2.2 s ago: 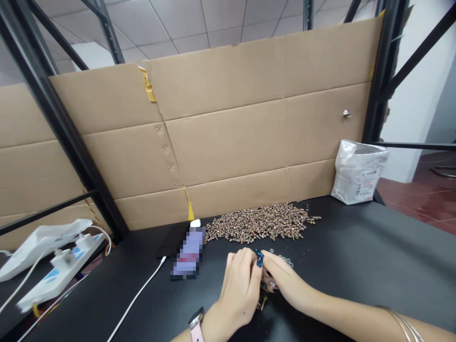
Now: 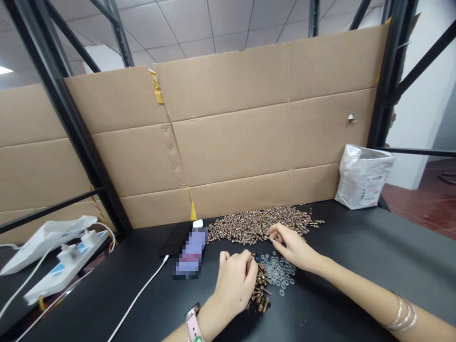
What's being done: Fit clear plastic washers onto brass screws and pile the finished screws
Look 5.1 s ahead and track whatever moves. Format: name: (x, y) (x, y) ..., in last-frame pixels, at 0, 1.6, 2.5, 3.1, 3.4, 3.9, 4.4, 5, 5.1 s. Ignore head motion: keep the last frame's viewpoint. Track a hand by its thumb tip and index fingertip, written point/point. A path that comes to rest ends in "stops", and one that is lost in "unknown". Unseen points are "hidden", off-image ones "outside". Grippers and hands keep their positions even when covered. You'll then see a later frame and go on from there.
brass screw: hidden hidden hidden hidden hidden (262, 264) (263, 257) (265, 255) (269, 259)

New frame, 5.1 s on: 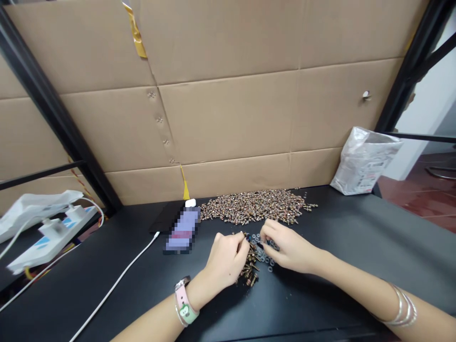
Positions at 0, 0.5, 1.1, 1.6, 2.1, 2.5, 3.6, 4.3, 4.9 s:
brass screw: (261, 241) (271, 217) hidden hidden hidden hidden hidden hidden hidden
brass screw: hidden hidden (254, 227) (257, 236) (253, 238) (254, 242) (258, 236) (277, 219) hidden
left hand: (245, 238)/(242, 253) (240, 238)/(238, 251) (249, 235)/(252, 229) (257, 244)/(251, 233) (257, 247)/(251, 246) (252, 246)/(255, 257) (246, 233)/(248, 250) (243, 242)/(240, 245) (254, 242)/(253, 255)
right hand: (266, 243)/(266, 246) (274, 220)/(270, 221) (263, 227)/(258, 226) (262, 230)/(268, 245) (255, 236)/(259, 252) (257, 240)/(261, 257) (261, 238)/(265, 249) (285, 219)/(278, 222) (265, 247)/(261, 244)

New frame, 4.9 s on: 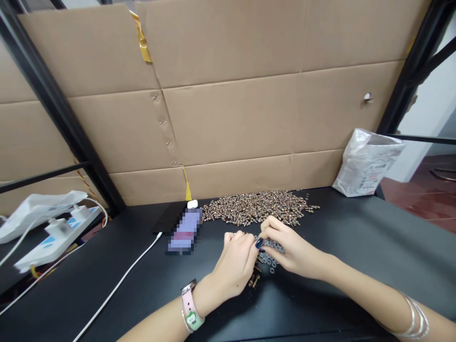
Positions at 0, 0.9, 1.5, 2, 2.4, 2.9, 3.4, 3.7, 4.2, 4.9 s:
brass screw: (256, 242) (259, 242) (257, 242) (258, 242) (261, 239) (284, 219) hidden hidden hidden hidden
left hand: (256, 243)/(255, 255) (259, 245)/(257, 256) (258, 244)/(257, 256) (257, 242)/(257, 256) (248, 238)/(247, 254) (243, 241)/(240, 249) (253, 242)/(254, 255) (252, 242)/(254, 256) (257, 244)/(257, 259) (258, 244)/(257, 258)
right hand: (267, 247)/(263, 245) (258, 240)/(266, 254) (257, 239)/(265, 256) (258, 238)/(265, 255) (260, 244)/(267, 254) (287, 221)/(283, 221) (264, 249)/(261, 246) (261, 231)/(263, 251) (259, 238)/(266, 253) (258, 238)/(265, 251)

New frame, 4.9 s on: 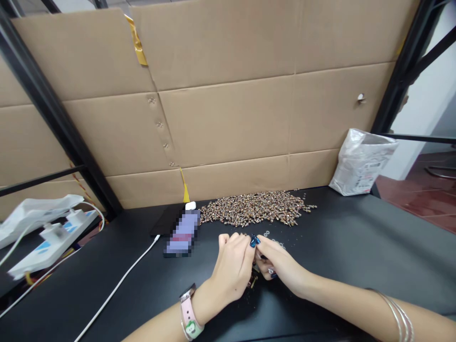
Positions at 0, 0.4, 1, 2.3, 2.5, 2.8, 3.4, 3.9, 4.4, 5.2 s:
brass screw: (255, 242) (253, 240) (283, 216) hidden hidden hidden hidden hidden hidden hidden
brass screw: hidden hidden hidden (254, 243) (256, 245) (256, 245) (255, 244) (255, 238) (264, 217) hidden
left hand: (254, 246)/(254, 260) (246, 240)/(248, 256) (239, 240)/(237, 251) (256, 248)/(254, 258) (253, 247)/(253, 262) (255, 248)/(254, 262) (254, 244)/(255, 261) (248, 239)/(249, 256) (241, 245)/(239, 250) (243, 246)/(241, 252)
right hand: (254, 239)/(261, 253) (257, 244)/(263, 255) (285, 217)/(283, 217) (253, 244)/(263, 257) (254, 242)/(264, 260) (255, 243)/(264, 259) (255, 240)/(262, 258) (258, 239)/(264, 253) (267, 223)/(262, 220) (272, 224)/(269, 225)

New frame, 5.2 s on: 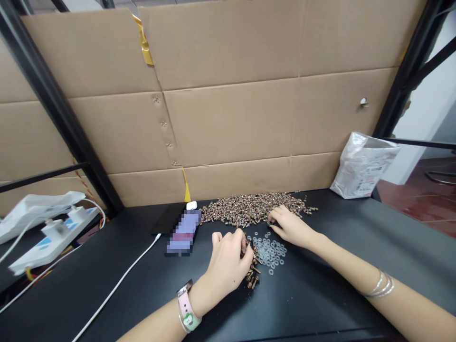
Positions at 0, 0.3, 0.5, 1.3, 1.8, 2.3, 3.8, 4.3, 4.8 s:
brass screw: hidden hidden hidden (259, 242) (259, 243) (258, 242) (268, 218) hidden hidden
left hand: (246, 245)/(245, 251) (247, 246)/(246, 251) (249, 245)/(247, 251) (258, 248)/(258, 259) (257, 245)/(257, 261) (259, 245)/(258, 258) (245, 238)/(240, 252) (252, 244)/(248, 253) (258, 250)/(258, 256)
right hand: (274, 224)/(271, 225) (273, 225)/(263, 220) (267, 229)/(259, 226) (258, 237)/(265, 252) (257, 240)/(264, 254) (257, 238)/(262, 251) (273, 221)/(267, 221) (262, 237)/(258, 236) (259, 236)/(270, 248)

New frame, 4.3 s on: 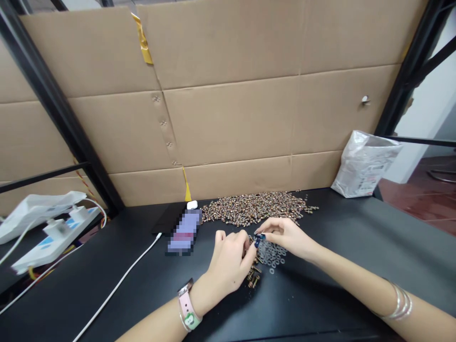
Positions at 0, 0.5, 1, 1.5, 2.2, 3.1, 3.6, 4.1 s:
brass screw: (254, 240) (261, 242) (259, 243) (260, 241) (273, 220) hidden hidden hidden
brass screw: hidden hidden hidden hidden hidden (246, 239) (254, 244) (262, 244)
left hand: (253, 243)/(249, 253) (259, 249)/(259, 256) (256, 246)/(259, 260) (258, 243)/(259, 258) (246, 241)/(242, 255) (246, 241)/(244, 253) (260, 251)/(253, 253) (263, 248)/(259, 258)
right hand: (263, 237)/(259, 235) (260, 236)/(271, 247) (260, 237)/(266, 254) (262, 241)/(266, 254) (277, 227)/(273, 224) (280, 223)/(274, 221) (259, 241)/(264, 245) (262, 238)/(268, 256)

